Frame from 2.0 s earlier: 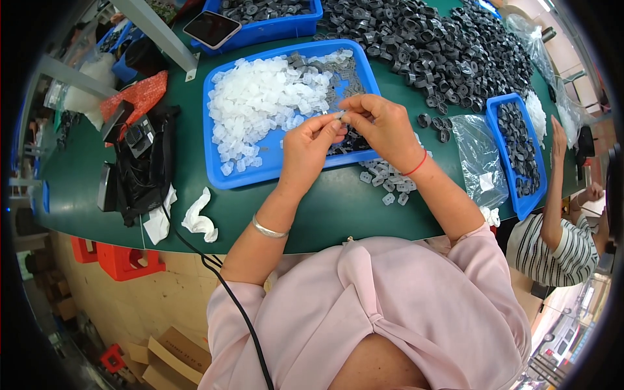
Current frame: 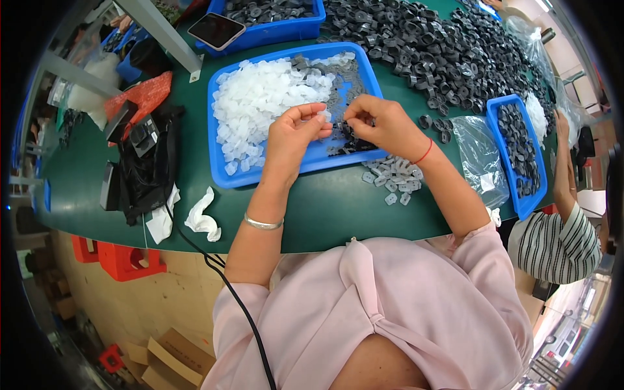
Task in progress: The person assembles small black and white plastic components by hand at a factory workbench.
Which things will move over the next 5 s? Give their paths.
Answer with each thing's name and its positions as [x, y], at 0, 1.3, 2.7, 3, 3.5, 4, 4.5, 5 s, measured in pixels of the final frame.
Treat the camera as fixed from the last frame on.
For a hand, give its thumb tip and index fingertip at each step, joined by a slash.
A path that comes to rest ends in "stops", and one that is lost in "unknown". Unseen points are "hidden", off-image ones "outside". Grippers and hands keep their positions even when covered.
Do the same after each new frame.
translucent white plastic piece: [325, 115] [346, 118] [321, 107] [310, 107] [311, 110] [321, 112] [323, 111] [327, 113]
left hand: [322, 116]/[323, 109] [341, 127]/[335, 110] [316, 111]/[319, 107] [308, 107]/[310, 105] [304, 107]/[307, 105] [316, 111]/[320, 109] [320, 114]/[323, 111] [323, 114]/[328, 112]
right hand: [353, 124]/[351, 119] [353, 125]/[355, 105] [354, 114]/[352, 109] [341, 133]/[340, 131] [339, 134]/[342, 130] [345, 114]/[346, 112] [336, 115]/[332, 102] [341, 114]/[339, 97]

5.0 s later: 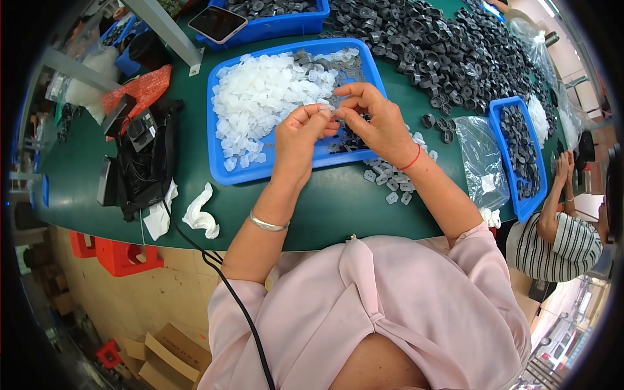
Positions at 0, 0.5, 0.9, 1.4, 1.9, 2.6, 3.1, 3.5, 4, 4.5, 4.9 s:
translucent white plastic piece: [329, 109] [335, 110] [337, 109] [337, 110] [389, 137] hidden hidden hidden hidden hidden hidden
left hand: [325, 111]/[330, 109] [333, 114]/[336, 107] [336, 117]/[340, 108] [332, 113]/[338, 111] [316, 120]/[318, 105] [313, 111]/[316, 103] [306, 102]/[311, 94] [309, 98]/[315, 95] [321, 105]/[331, 107] [329, 115]/[331, 108] [331, 113]/[330, 103]
right hand: [344, 110]/[342, 93] [346, 109]/[346, 95] [347, 110]/[347, 99] [346, 111]/[343, 101] [396, 135]/[394, 131] [342, 137]/[342, 134] [341, 138]/[340, 131] [354, 122]/[347, 116] [350, 110]/[346, 107] [345, 113]/[341, 106] [345, 114]/[340, 103]

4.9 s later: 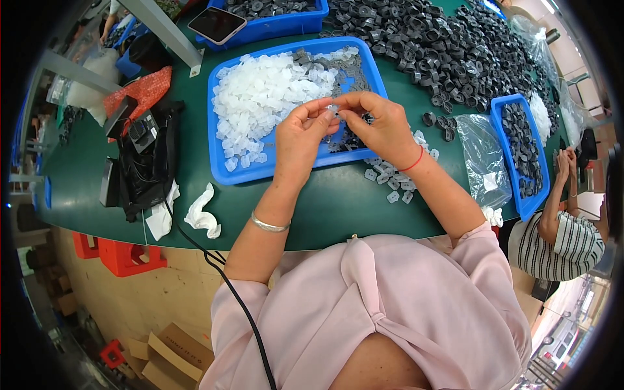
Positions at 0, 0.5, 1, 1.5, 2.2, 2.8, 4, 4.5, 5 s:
translucent white plastic piece: [333, 109] [336, 108] [335, 111] [335, 113] [308, 102] [320, 104] [327, 111] [332, 111] [337, 112]
left hand: [331, 113]/[330, 102] [335, 117]/[319, 96] [333, 114]/[314, 94] [333, 117]/[314, 96] [301, 99]/[305, 98] [320, 108]/[321, 107] [327, 113]/[329, 110] [330, 114]/[333, 112] [334, 117]/[338, 113]
right hand: [344, 113]/[339, 103] [345, 112]/[342, 100] [345, 110]/[349, 96] [338, 118]/[346, 116] [340, 127]/[341, 125] [354, 100]/[347, 93] [342, 117]/[343, 116] [343, 115]/[347, 113] [346, 116]/[350, 115]

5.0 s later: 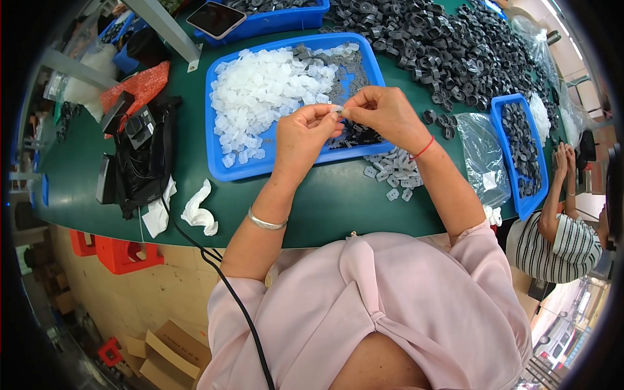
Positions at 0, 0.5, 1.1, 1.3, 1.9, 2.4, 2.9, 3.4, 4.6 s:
left hand: [335, 113]/[338, 109] [336, 115]/[339, 110] [335, 113]/[341, 113] [335, 112]/[342, 113] [311, 124]/[313, 119] [318, 124]/[323, 115] [314, 119]/[311, 116] [304, 119]/[304, 110] [330, 109]/[332, 102]
right hand: [346, 111]/[350, 111] [345, 111]/[349, 110] [349, 110]/[354, 114] [348, 110]/[353, 114] [420, 147]/[423, 145] [396, 125]/[399, 124] [337, 118]/[335, 116] [334, 123]/[334, 120] [348, 107]/[345, 101]

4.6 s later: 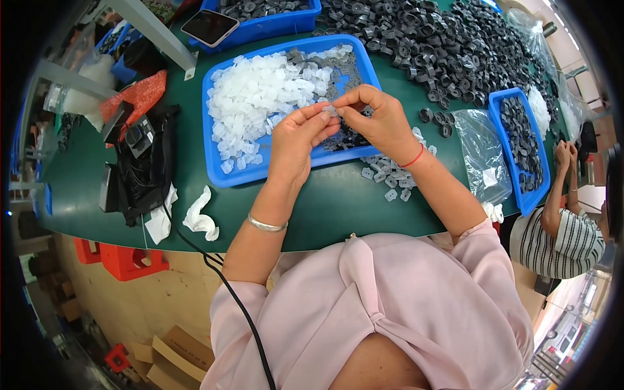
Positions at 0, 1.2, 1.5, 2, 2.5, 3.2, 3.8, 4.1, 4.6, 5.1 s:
translucent white plastic piece: [331, 109] [332, 108] [333, 107] [333, 108] [333, 109] [305, 100] [308, 104] [319, 104] stops
left hand: [325, 112]/[327, 105] [331, 115]/[317, 97] [331, 115]/[317, 97] [331, 115]/[317, 98] [333, 116]/[316, 98] [300, 101]/[303, 97] [300, 100]/[303, 99] [313, 106]/[314, 104] [319, 108]/[319, 106] [321, 110]/[322, 106]
right hand: [342, 110]/[339, 104] [343, 112]/[347, 111] [344, 112]/[348, 112] [342, 109]/[347, 107] [341, 113]/[345, 113] [333, 117]/[333, 114] [330, 118]/[334, 117] [344, 94]/[333, 95] [335, 110]/[328, 103] [339, 110]/[333, 94]

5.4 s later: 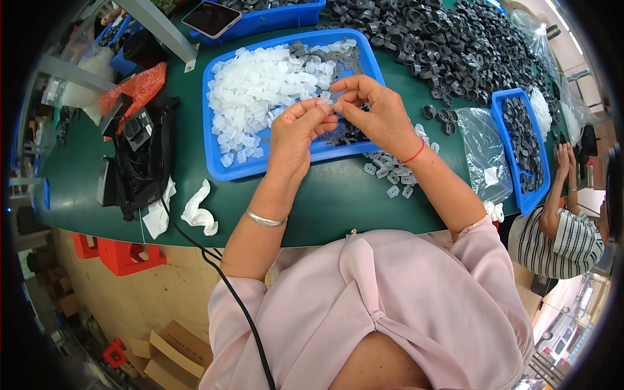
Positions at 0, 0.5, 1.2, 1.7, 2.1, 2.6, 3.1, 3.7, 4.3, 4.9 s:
translucent white plastic piece: hidden hidden hidden hidden hidden [316, 99] [325, 95] [332, 102] stops
left hand: [325, 105]/[327, 102] [335, 109]/[337, 102] [330, 108]/[336, 104] [308, 126]/[308, 117] [309, 111]/[311, 105] [314, 103]/[315, 91] [323, 101]/[324, 91] [330, 103]/[334, 98] stops
right hand: [343, 105]/[338, 89] [347, 102]/[345, 87] [347, 103]/[341, 94] [419, 135]/[413, 130] [377, 119]/[372, 112] [344, 116]/[346, 114] [359, 99]/[349, 96] [344, 104]/[339, 98] [344, 101]/[344, 95] [343, 104]/[347, 101]

